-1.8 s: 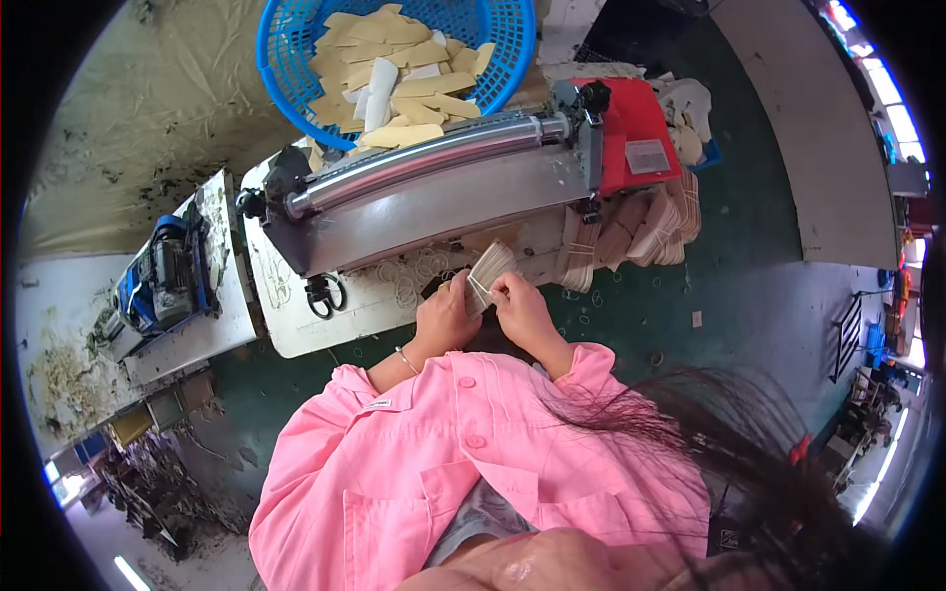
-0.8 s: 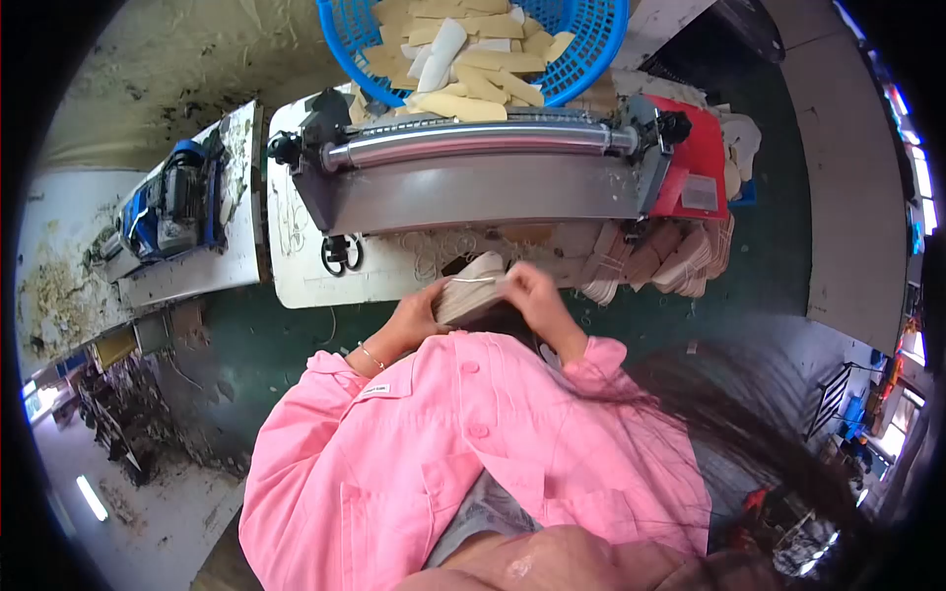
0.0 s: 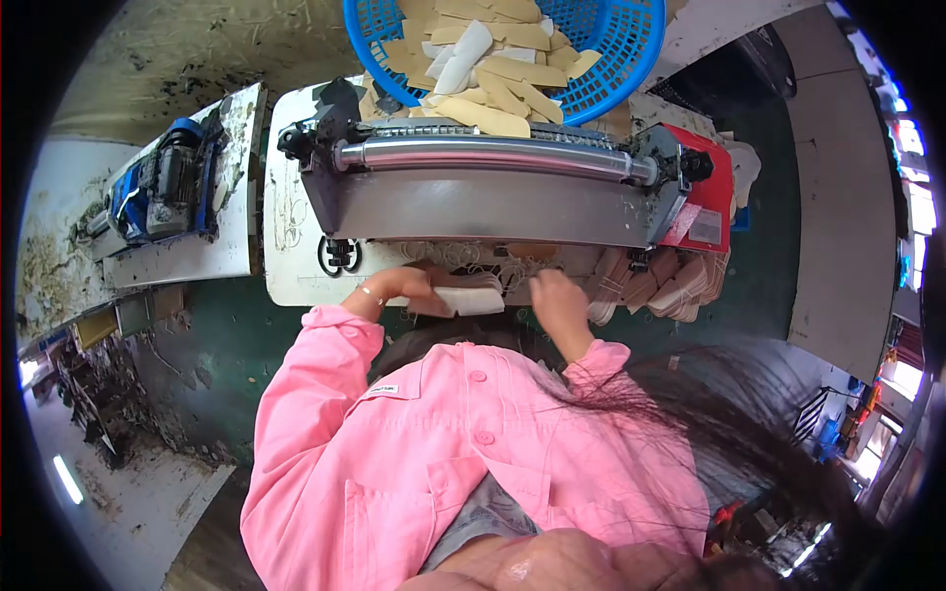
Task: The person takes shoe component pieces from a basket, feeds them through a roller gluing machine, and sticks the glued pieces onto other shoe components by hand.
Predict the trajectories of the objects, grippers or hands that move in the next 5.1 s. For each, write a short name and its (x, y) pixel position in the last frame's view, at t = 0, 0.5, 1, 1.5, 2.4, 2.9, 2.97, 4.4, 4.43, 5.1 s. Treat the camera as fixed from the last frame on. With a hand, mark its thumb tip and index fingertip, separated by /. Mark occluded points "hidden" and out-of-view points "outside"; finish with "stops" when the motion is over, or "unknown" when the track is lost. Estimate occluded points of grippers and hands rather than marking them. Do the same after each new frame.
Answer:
stack of tan shoe pieces: (464, 295) (439, 269) (442, 265) (437, 290) (472, 272) (457, 262) (458, 259) (427, 233) (432, 236) (425, 275)
left hand: (441, 310)/(445, 276) (435, 261)/(410, 241) (429, 288)/(437, 281) (444, 293)/(445, 259) (460, 253)/(487, 263) (457, 249)/(458, 254) (450, 239)/(450, 251) (448, 228)/(448, 227) (449, 231)/(449, 229) (430, 266)/(431, 254)
right hand: (530, 285)/(540, 279) (464, 305)/(472, 287) (463, 291)/(467, 258) (455, 334)/(455, 291) (490, 247)/(495, 236) (482, 255)/(486, 239) (492, 245)/(497, 231) (467, 283)/(483, 268) (469, 283)/(484, 270) (521, 181)/(521, 184)

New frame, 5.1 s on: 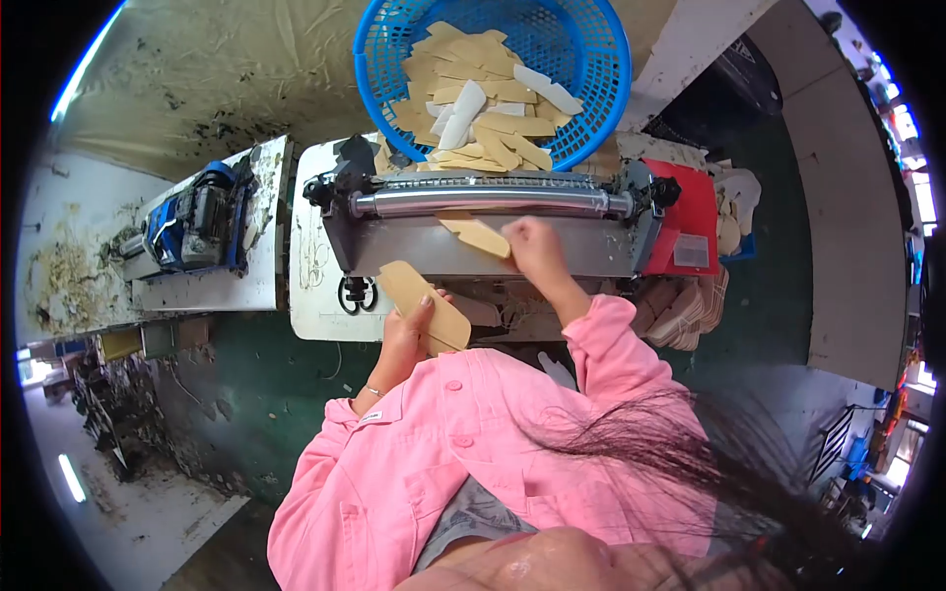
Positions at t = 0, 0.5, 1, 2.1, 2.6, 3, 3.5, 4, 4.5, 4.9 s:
stack of tan shoe pieces: (426, 306) (449, 291) (443, 290) (439, 296) (435, 301) (436, 290) (433, 294) (430, 299) (423, 311) (411, 296)
tan shoe piece: (479, 236) (482, 167) hidden hidden hidden hidden hidden hidden hidden hidden
tan shoe piece: hidden hidden hidden hidden (478, 251) (473, 162) hidden hidden hidden hidden
tan shoe piece: hidden hidden hidden hidden hidden hidden hidden hidden (453, 230) (439, 165)
left hand: (429, 297)/(432, 289) (453, 269)/(450, 261) (444, 264)/(443, 261) (439, 282)/(442, 276) (434, 284)/(440, 278) (439, 276)/(440, 276) (438, 284)/(439, 281) (434, 282)/(432, 275) (414, 299)/(418, 289) (409, 280)/(411, 279)
right hand: (506, 223)/(508, 226) (481, 306)/(487, 305) (476, 285)/(479, 290) (511, 219)/(505, 235) (494, 253)/(498, 267) (466, 306)/(476, 308) (463, 309)/(476, 312) (454, 313)/(467, 314) (468, 224)/(471, 244) (437, 303)/(450, 308)

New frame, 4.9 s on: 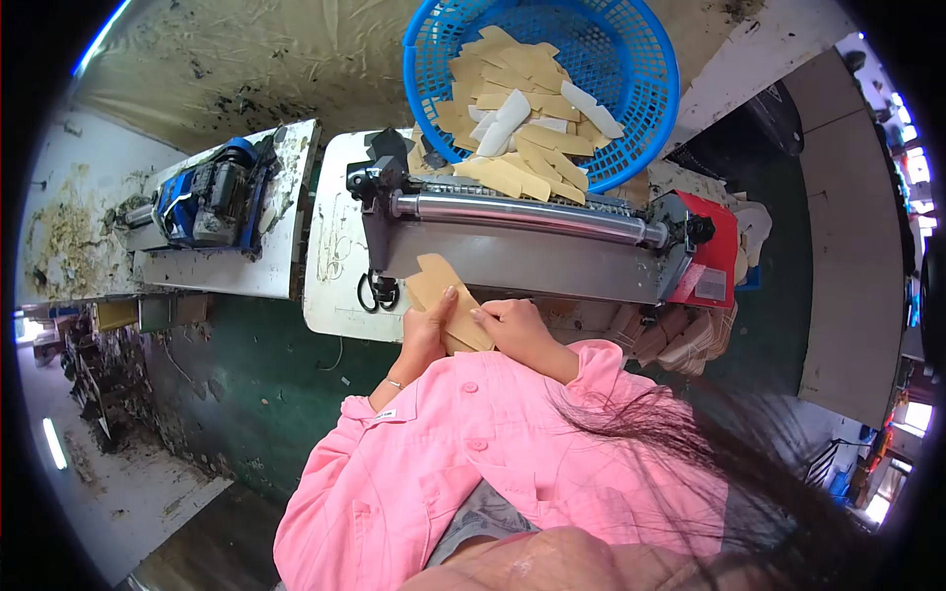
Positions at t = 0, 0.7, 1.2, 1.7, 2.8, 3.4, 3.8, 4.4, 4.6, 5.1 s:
stack of tan shoe pieces: (449, 304) (435, 306) (419, 300) (450, 290) (465, 290) (465, 293) (459, 297) (457, 292) (463, 293) (454, 288)
tan shoe piece: hidden (443, 302) (445, 267) (449, 199) hidden hidden hidden hidden hidden hidden
left hand: (449, 289)/(449, 287) (433, 300)/(437, 293) (431, 288)/(433, 283) (458, 290)/(458, 290) (454, 263)/(475, 256) (457, 266)/(477, 261) (463, 273)/(470, 271) (461, 268)/(466, 265) (463, 270)/(471, 267) (459, 273)/(456, 275)
right hand: (477, 315)/(488, 320) (460, 318)/(469, 323) (465, 283)/(467, 281) (465, 266)/(472, 274) (490, 301)/(493, 312) (485, 305)/(482, 311) (473, 311)/(483, 311) (473, 304)/(484, 306) (484, 298)/(491, 305) (471, 297)/(480, 303)

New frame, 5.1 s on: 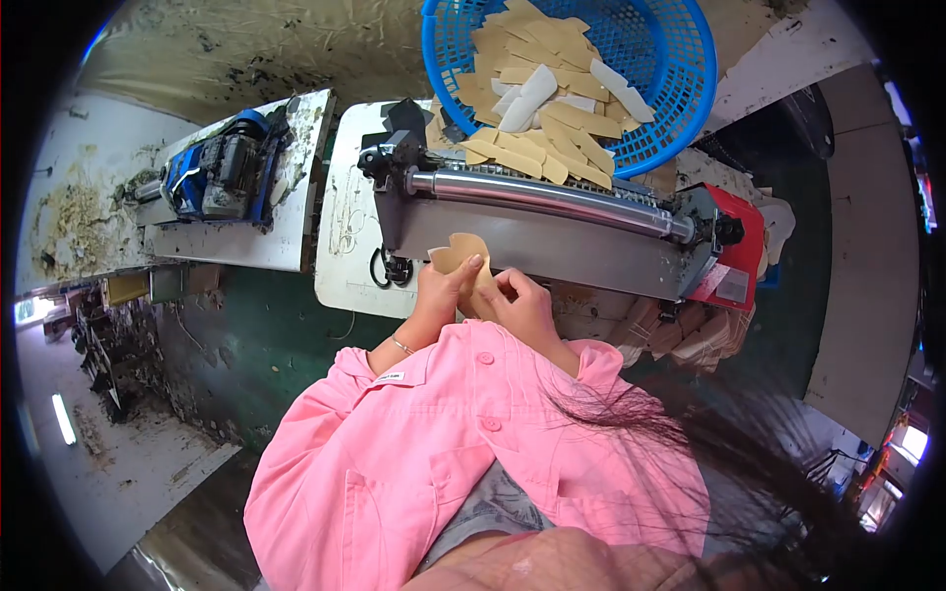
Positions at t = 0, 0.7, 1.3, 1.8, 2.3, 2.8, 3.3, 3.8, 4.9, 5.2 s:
stack of tan shoe pieces: (469, 273) (467, 278) (471, 288) (445, 284) (468, 288) (451, 285) (469, 280) (478, 285) (463, 291) (470, 281)
tan shoe piece: hidden hidden hidden (579, 233) (535, 202) hidden hidden hidden hidden hidden
tan shoe piece: hidden hidden hidden hidden hidden (484, 262) (516, 151) hidden hidden hidden
tan shoe piece: hidden hidden hidden hidden hidden hidden hidden hidden (520, 240) (522, 155)
left hand: (475, 258)/(472, 259) (472, 259)/(467, 257) (468, 265)/(468, 264) (425, 252)/(426, 251) (461, 268)/(461, 259) (460, 257)/(459, 257) (468, 259)/(468, 259) (478, 265)/(482, 258) (459, 269)/(460, 264) (465, 259)/(467, 257)
right hand: (487, 284)/(496, 290) (485, 282)/(488, 288) (505, 283)/(507, 278) (579, 235)/(571, 237) (524, 280)/(525, 287) (508, 275)/(511, 287) (493, 293)/(503, 291) (489, 307)/(500, 307) (541, 228)/(539, 233) (500, 285)/(509, 286)

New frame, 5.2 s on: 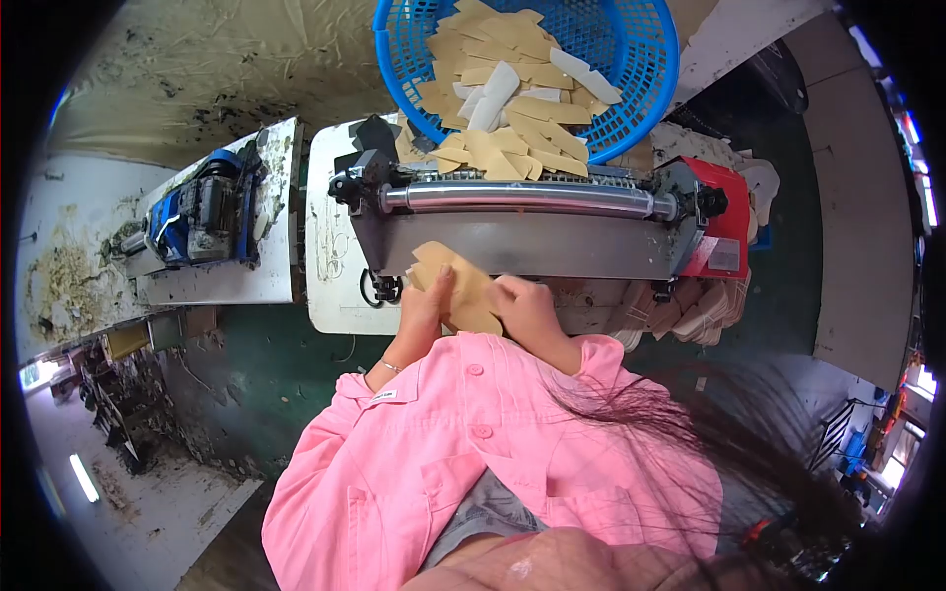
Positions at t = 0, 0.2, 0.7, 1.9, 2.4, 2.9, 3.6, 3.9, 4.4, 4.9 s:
tan shoe piece: (458, 276) (497, 237) (497, 156) hidden hidden hidden hidden hidden hidden hidden
tan shoe piece: hidden hidden hidden hidden hidden (474, 287) (498, 239) (490, 157) hidden hidden
left hand: (449, 269)/(451, 267) (452, 280)/(459, 274) (458, 280)/(455, 275) (453, 274)/(464, 270) (456, 277)/(458, 274) (451, 273)/(454, 268) (420, 273)/(424, 276) (433, 275)/(443, 273) (452, 268)/(459, 266) (445, 274)/(446, 273)
right hand: (488, 290)/(497, 290) (515, 239)/(512, 258) (495, 297)/(498, 308) (483, 297)/(491, 293) (491, 289)/(496, 290) (479, 282)/(487, 285) (508, 221)/(518, 233) (488, 284)/(493, 288) (488, 300)/(492, 301) (477, 315)/(482, 311)

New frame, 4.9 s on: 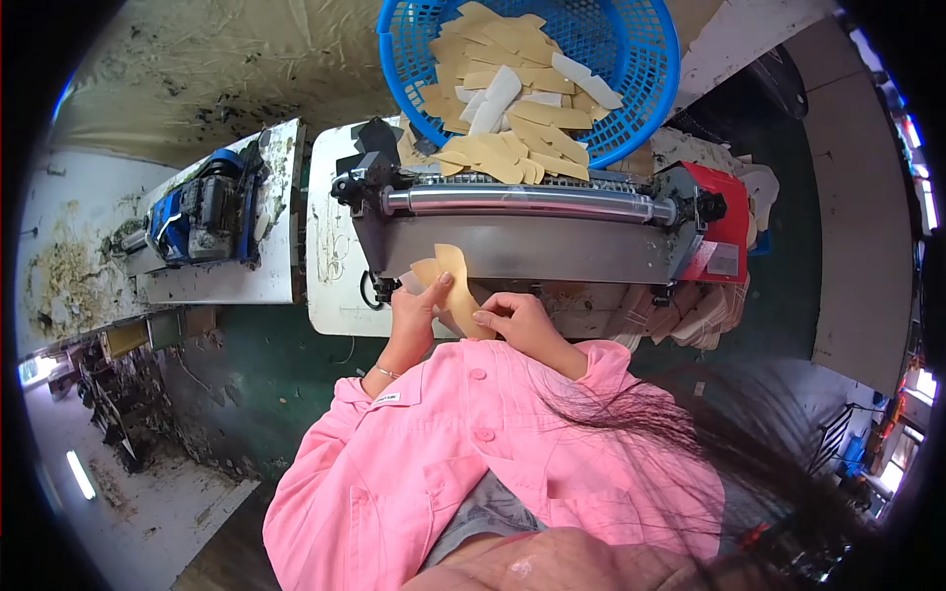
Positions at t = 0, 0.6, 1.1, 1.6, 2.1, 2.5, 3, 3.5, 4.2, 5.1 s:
stack of tan shoe pieces: (452, 294) (424, 304) (427, 290) hidden hidden hidden hidden hidden hidden hidden
tan shoe piece: hidden (491, 257) (500, 158) hidden hidden hidden hidden hidden hidden hidden
tan shoe piece: hidden hidden (488, 245) (491, 155) hidden hidden hidden hidden hidden hidden
tan shoe piece: hidden hidden hidden (460, 261) (494, 240) (485, 153) hidden hidden hidden hidden
left hand: (446, 276)/(447, 276) (409, 271)/(406, 274) (406, 263)/(419, 253) (418, 274)/(419, 258) (467, 306)/(464, 274) (448, 299)/(454, 284) (420, 294)/(425, 283) (417, 291)/(424, 279) (416, 295)/(422, 284) (419, 312)/(425, 301)
right hand: (477, 318)/(482, 314) (494, 243)/(504, 248) (509, 246)/(515, 254) (498, 286)/(507, 269) (508, 247)/(497, 264) (509, 148)/(529, 135) (473, 165)/(485, 139) (505, 145)/(528, 143) (484, 170)/(485, 133) (524, 161)/(513, 134)

